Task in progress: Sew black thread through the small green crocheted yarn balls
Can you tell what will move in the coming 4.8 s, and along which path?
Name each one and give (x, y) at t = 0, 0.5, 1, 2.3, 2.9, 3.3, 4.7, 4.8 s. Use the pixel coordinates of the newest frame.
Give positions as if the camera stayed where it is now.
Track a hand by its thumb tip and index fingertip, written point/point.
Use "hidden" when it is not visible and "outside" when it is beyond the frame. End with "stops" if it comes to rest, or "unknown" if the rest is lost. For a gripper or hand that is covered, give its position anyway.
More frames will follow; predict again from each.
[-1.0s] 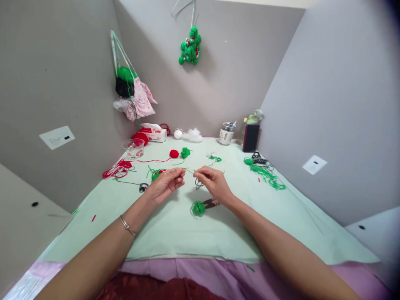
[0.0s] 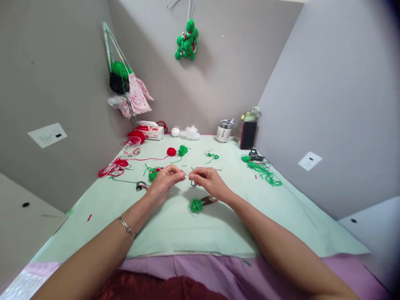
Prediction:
small green crocheted ball: (245, 158) (245, 158) (245, 158) (195, 163) (199, 180) (182, 161) (191, 164) (191, 164)
black thread with needle: (194, 183) (198, 179) (217, 172) (189, 190) (206, 166) (201, 180) (191, 187) (191, 187)
left hand: (185, 173)/(178, 175) (183, 171)/(181, 173) (189, 179)/(187, 184) (196, 168)/(192, 163) (199, 179)/(202, 172) (180, 157)/(184, 159) (177, 153)/(174, 164) (173, 150)/(168, 162)
right hand: (190, 176)/(190, 182) (195, 170)/(195, 176) (245, 151)/(243, 152) (200, 159)/(196, 159) (219, 148)/(219, 149) (228, 147)/(229, 148) (195, 168)/(196, 172) (194, 169)/(196, 172)

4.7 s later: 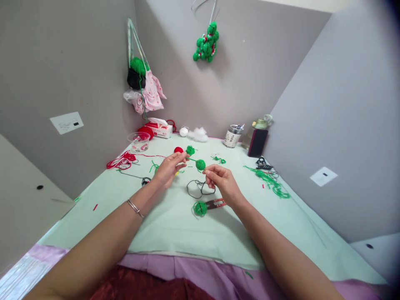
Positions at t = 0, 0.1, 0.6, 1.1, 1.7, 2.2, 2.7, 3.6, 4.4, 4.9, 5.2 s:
small green crocheted ball: (201, 165) (201, 165) (200, 168) (203, 172) (204, 175) (202, 178) (202, 180) (194, 173) (198, 169) (201, 176) (195, 167)
black thread with needle: (199, 188) (199, 188) (200, 186) (200, 188) (198, 191) (200, 192) (219, 170) (226, 168) (214, 187) (210, 185) (199, 182)
left hand: (188, 153)/(183, 163) (184, 150)/(178, 160) (200, 170)/(201, 162) (205, 178)/(200, 171) (206, 182)/(202, 173) (205, 184)/(202, 179) (205, 185)/(203, 180) (196, 167)/(200, 171) (199, 170)/(202, 167) (206, 181)/(200, 175) (200, 174)/(199, 164)
right hand: (204, 170)/(204, 174) (204, 170)/(204, 174) (205, 173)/(203, 174) (204, 176)/(205, 177) (203, 176)/(203, 176) (202, 175)/(203, 178) (247, 151)/(250, 154) (237, 160)/(236, 168) (214, 174)/(211, 184) (215, 165)/(210, 172) (200, 185)/(196, 192)

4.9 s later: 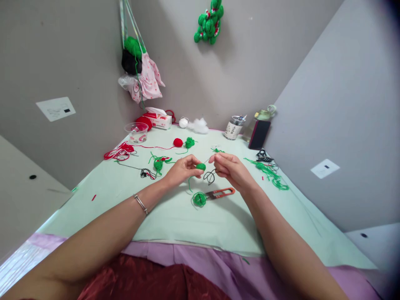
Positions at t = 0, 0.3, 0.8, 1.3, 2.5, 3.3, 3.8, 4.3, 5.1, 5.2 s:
small green crocheted ball: (201, 167) (194, 158) (194, 156) (195, 159) (195, 158) (196, 158) (197, 158) (197, 159) (201, 168) (201, 169)
black thread with needle: (209, 176) (199, 173) (205, 178) (205, 179) (203, 181) (203, 181) (202, 180) (201, 182) (205, 177) (208, 175)
left hand: (205, 172)/(200, 166) (199, 165)/(198, 155) (199, 163)/(195, 153) (201, 164)/(192, 158) (201, 163)/(199, 155) (202, 162)/(200, 155) (201, 160)/(200, 154) (202, 162)/(201, 156) (206, 173)/(201, 168) (206, 174)/(202, 168)
right hand: (215, 156)/(210, 163) (199, 176)/(196, 183) (212, 162)/(207, 162) (204, 165)/(204, 168) (201, 164)/(199, 167) (201, 164)/(201, 168) (200, 165)/(201, 170) (199, 167)/(201, 170) (220, 151)/(221, 152) (238, 143)/(238, 146)

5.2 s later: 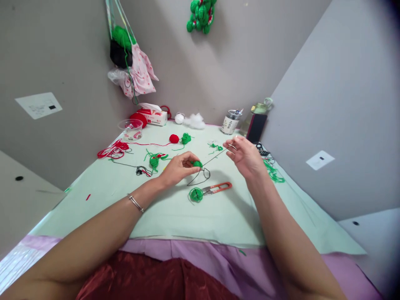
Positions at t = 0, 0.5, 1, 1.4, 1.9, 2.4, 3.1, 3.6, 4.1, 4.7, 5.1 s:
small green crocheted ball: (197, 165) (192, 160) (192, 163) (193, 157) (194, 159) (193, 154) stops
black thread with needle: (204, 170) (204, 170) (227, 150) (205, 168) (207, 173) (205, 174) (201, 178) stops
left hand: (202, 169)/(198, 164) (197, 164)/(195, 160) (195, 167)/(195, 162) (195, 163)/(197, 155) (197, 165)/(195, 158) (194, 155)/(195, 150) (193, 156)/(194, 151) (193, 157)/(192, 152) stops
right hand: (234, 137)/(234, 140) (224, 145)/(222, 148) (244, 136)/(245, 144) (212, 150)/(207, 155) (204, 158)/(200, 164) (213, 152)/(207, 156) (198, 162)/(196, 165) (196, 163)/(196, 167) (195, 161)/(198, 166) (195, 162)/(195, 164) (194, 161)/(199, 163)

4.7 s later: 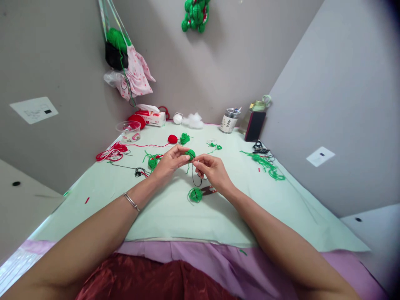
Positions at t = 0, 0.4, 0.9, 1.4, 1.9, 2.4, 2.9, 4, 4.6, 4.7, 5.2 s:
black thread with needle: (198, 178) (198, 178) (197, 177) (239, 150) (200, 171) (209, 168) (205, 170) (203, 172) (203, 172) (203, 172) (198, 173)
left hand: (191, 156)/(188, 152) (192, 158)/(190, 153) (196, 163)/(194, 157) (191, 163)/(193, 158) (193, 160)/(196, 157) (191, 162)/(194, 155) (192, 164)/(195, 155) (194, 167)/(195, 157) (197, 167)/(197, 157) (198, 166)/(198, 155) (199, 167)/(194, 161)
right hand: (193, 162)/(193, 164) (192, 161)/(197, 163) (196, 159)/(196, 160) (297, 121)/(298, 138) (197, 165)/(196, 168) (220, 147)/(217, 146) (203, 159)/(201, 161) (200, 163)/(197, 163) (197, 161)/(201, 163) (200, 160)/(201, 162) (200, 163)/(197, 162)

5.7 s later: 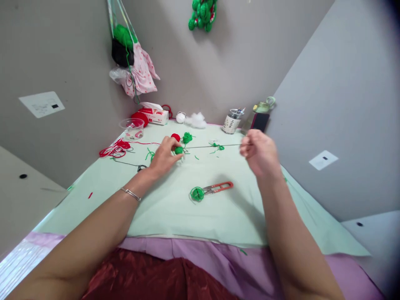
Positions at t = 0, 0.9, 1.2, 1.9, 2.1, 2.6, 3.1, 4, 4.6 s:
small green crocheted ball: (179, 151) (193, 153) (196, 155) (191, 147) (193, 150) (193, 151) (193, 151) (195, 152) (193, 150)
black thread with needle: (212, 146) (208, 165) (210, 167) (206, 170) (205, 174) (203, 174) (204, 175) (203, 176) (208, 168)
left hand: (181, 154)/(179, 149) (196, 160)/(198, 150) (197, 162)/(197, 151) (192, 151)/(190, 144) (195, 154)/(192, 147) (195, 155)/(189, 149) (196, 156)/(190, 149) (197, 155)/(195, 150) (195, 157)/(190, 147)
right hand: (252, 131)/(252, 140) (216, 150)/(215, 149) (206, 153)/(207, 157) (205, 156)/(205, 158) (201, 159)/(200, 162) (198, 162)/(198, 165) (199, 162)/(198, 165) (199, 161)/(199, 162) (210, 154)/(210, 157)

